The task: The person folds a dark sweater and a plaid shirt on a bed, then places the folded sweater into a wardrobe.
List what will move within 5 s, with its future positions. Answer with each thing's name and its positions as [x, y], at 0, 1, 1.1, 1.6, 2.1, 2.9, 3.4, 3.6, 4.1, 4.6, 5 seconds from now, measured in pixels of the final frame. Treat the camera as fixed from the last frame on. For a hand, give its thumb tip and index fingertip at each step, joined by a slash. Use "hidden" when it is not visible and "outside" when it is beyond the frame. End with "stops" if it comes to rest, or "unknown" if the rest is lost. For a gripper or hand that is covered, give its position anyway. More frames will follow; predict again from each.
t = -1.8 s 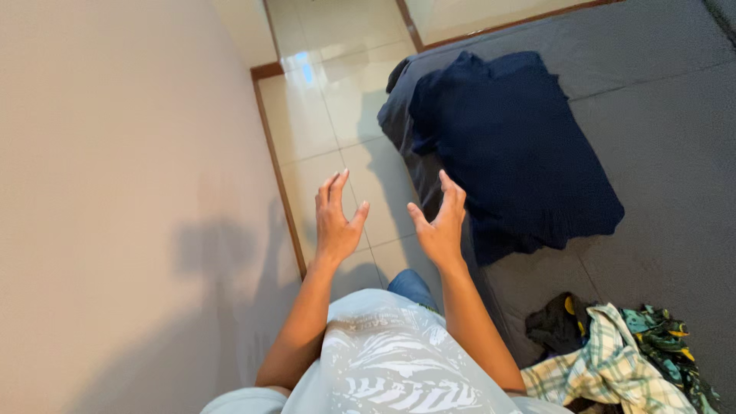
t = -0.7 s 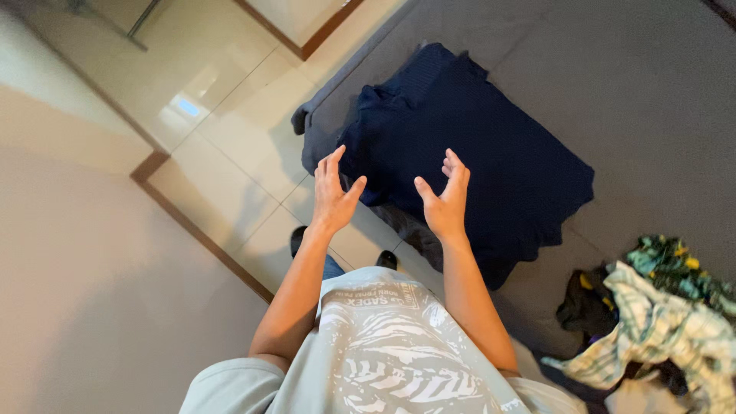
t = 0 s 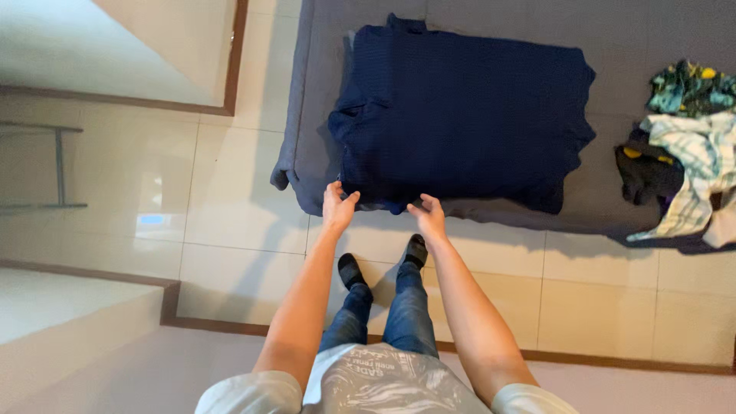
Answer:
dark navy ribbed sweater: [462, 117] [462, 114] [461, 115] [452, 116] [460, 113] [460, 114] [462, 111] [462, 106] [463, 112] [452, 113] [442, 117]
left hand: [357, 192]/[337, 180] [362, 201]/[363, 209] [364, 196]/[363, 203] [372, 188]/[367, 182] [365, 193]/[350, 179] [351, 188]/[352, 178] [348, 151]/[346, 145] [349, 129]/[346, 126] [344, 114]/[339, 117] [421, 153]/[433, 138] [424, 156]/[427, 129]
right hand: [409, 204]/[423, 193] [412, 206]/[421, 198] [413, 206]/[424, 198] [427, 192]/[427, 188] [423, 193]/[437, 180] [429, 195]/[436, 184] [447, 160]/[453, 155] [448, 139]/[455, 135] [444, 126]/[453, 127] [441, 143]/[443, 130] [490, 179]/[492, 164]

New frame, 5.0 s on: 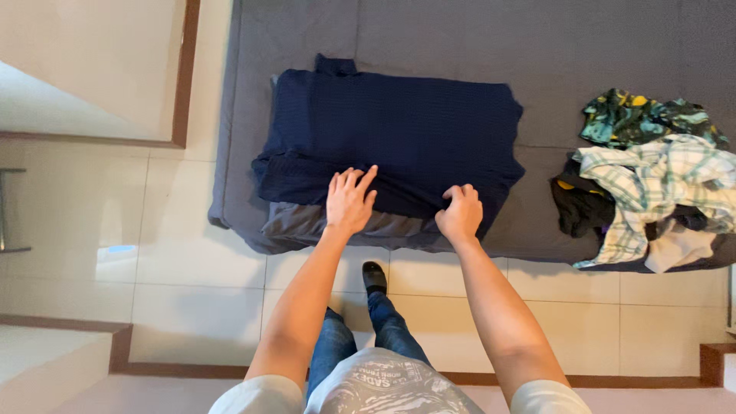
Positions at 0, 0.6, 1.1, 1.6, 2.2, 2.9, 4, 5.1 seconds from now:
dark navy ribbed sweater: [393, 149] [403, 141] [388, 138] [389, 142] [388, 141] [376, 149] [376, 149] [366, 163]
left hand: [375, 194]/[375, 168] [391, 185]/[387, 160] [399, 174]/[396, 168] [412, 172]/[401, 153] [426, 181]/[410, 154] [374, 179]/[347, 160] [297, 109]/[275, 93] [291, 65]/[288, 58]
right hand: [445, 209]/[446, 195] [506, 203]/[507, 197] [496, 188]/[492, 177] [503, 163]/[505, 160] [454, 203]/[456, 169] [421, 193]/[418, 158] [341, 111]/[349, 87] [341, 82]/[353, 59]

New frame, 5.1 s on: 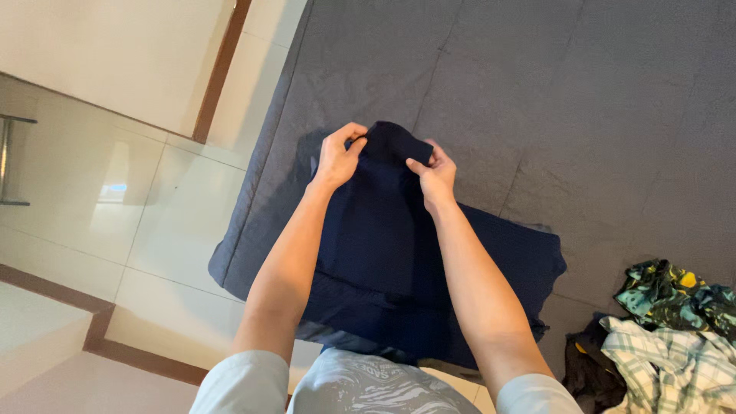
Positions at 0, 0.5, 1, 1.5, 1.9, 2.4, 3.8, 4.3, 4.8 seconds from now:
left hand: [364, 142]/[362, 134] [345, 180]/[348, 180] [366, 185]/[354, 165] [348, 199]/[343, 178] [382, 187]/[395, 165] [349, 183]/[359, 174] [455, 231]/[460, 221] [462, 238]/[467, 232] [444, 254]/[449, 251]
right hand: [409, 163]/[429, 140] [397, 197]/[397, 192] [397, 207]/[413, 183] [409, 209]/[409, 200] [404, 197]/[406, 183] [431, 208]/[428, 193] [548, 252]/[551, 239] [549, 271]/[557, 258] [536, 292]/[540, 288]

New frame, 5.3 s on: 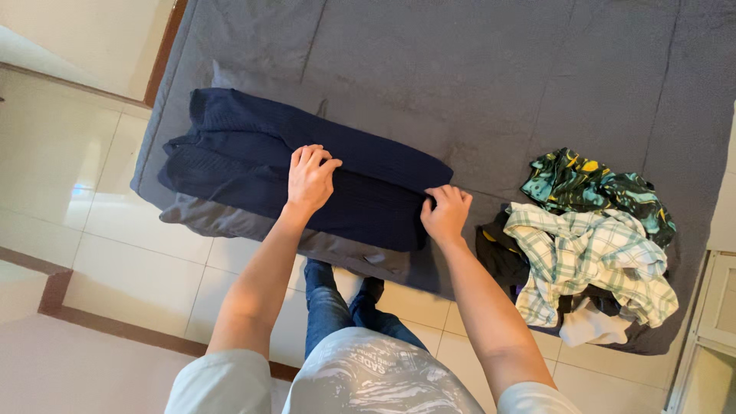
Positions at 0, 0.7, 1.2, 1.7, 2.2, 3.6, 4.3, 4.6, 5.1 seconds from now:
dark navy ribbed sweater: [311, 170] [311, 175] [326, 179] [331, 183] [355, 200] [344, 210] [344, 210] [344, 210] [355, 216]
left hand: [333, 166]/[339, 162] [309, 164]/[308, 152] [267, 141]/[261, 126] [249, 157]/[245, 149] [230, 149]/[217, 140] [279, 176]/[253, 158] [410, 229]/[379, 219] [428, 247]/[395, 251] [467, 277]/[435, 300]
right hand: [427, 198]/[427, 191] [375, 188]/[381, 160] [328, 173]/[324, 159] [316, 172]/[315, 168] [266, 168]/[253, 143] [305, 188]/[296, 151] [429, 221]/[418, 187] [449, 218]/[443, 176] [487, 223]/[476, 207]

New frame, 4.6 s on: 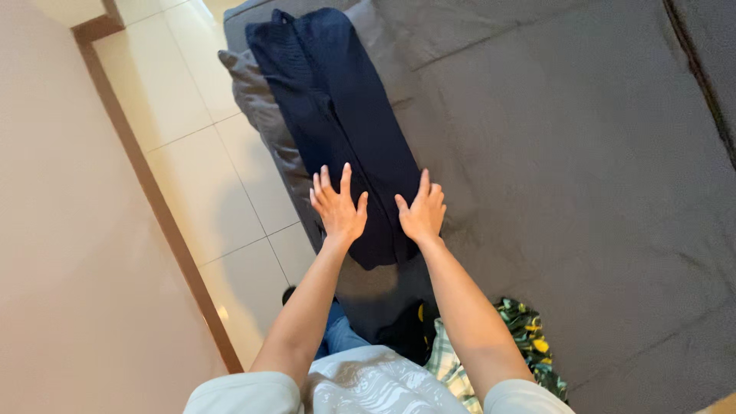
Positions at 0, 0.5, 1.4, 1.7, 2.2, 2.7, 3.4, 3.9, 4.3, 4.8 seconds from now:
dark navy ribbed sweater: [343, 136] [346, 148] [374, 157] [366, 150] [353, 140] [338, 114] [343, 103] [349, 96] [357, 86] [342, 83]
left hand: [364, 194]/[345, 165] [360, 248]/[325, 236] [368, 293]/[347, 281] [365, 291]/[353, 277] [342, 276]/[347, 256] [324, 201]/[318, 196] [315, 146]/[312, 146] [320, 137]/[306, 138] [329, 143]/[322, 147] [311, 136]/[296, 137]
right hand: [398, 199]/[427, 171] [412, 236]/[419, 221] [431, 278]/[435, 267] [427, 274]/[430, 268] [426, 250]/[425, 235] [399, 182]/[396, 177] [393, 120]/[390, 116] [400, 106]/[409, 104] [343, 181]/[336, 139] [397, 112]/[411, 91]

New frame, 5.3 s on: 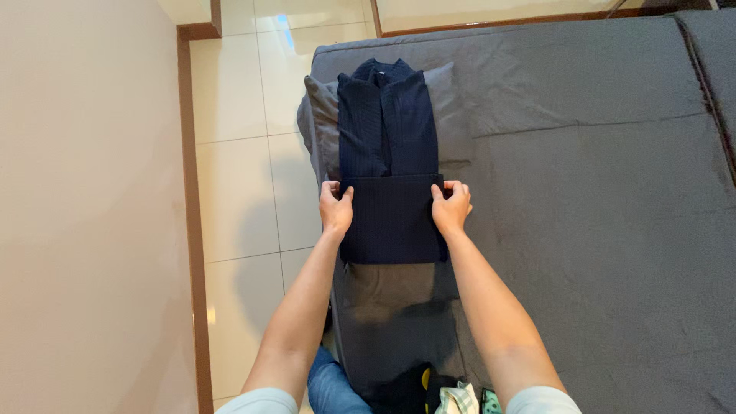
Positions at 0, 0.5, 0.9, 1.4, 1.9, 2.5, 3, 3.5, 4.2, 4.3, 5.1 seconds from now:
dark navy ribbed sweater: [389, 164] [389, 167] [389, 167] [393, 194] [393, 192] [391, 184] [395, 192] [390, 194] [390, 194] [390, 194] [383, 167]
left hand: [350, 187]/[339, 186] [356, 165]/[340, 157] [368, 150]/[362, 126] [353, 126]/[345, 110] [358, 116]/[358, 106] [351, 133]/[354, 125] [353, 123]/[341, 123] [377, 127]/[373, 100] [354, 163]/[332, 145] [349, 173]/[330, 161] [346, 218]/[345, 220]
right hand: [434, 186]/[442, 186] [419, 165]/[434, 148] [396, 159]/[409, 133] [402, 135]/[413, 109] [408, 117]/[406, 103] [422, 136]/[412, 132] [424, 123]/[432, 119] [412, 119]/[425, 97] [426, 159]/[433, 147] [421, 171]/[430, 156] [431, 213]/[437, 221]

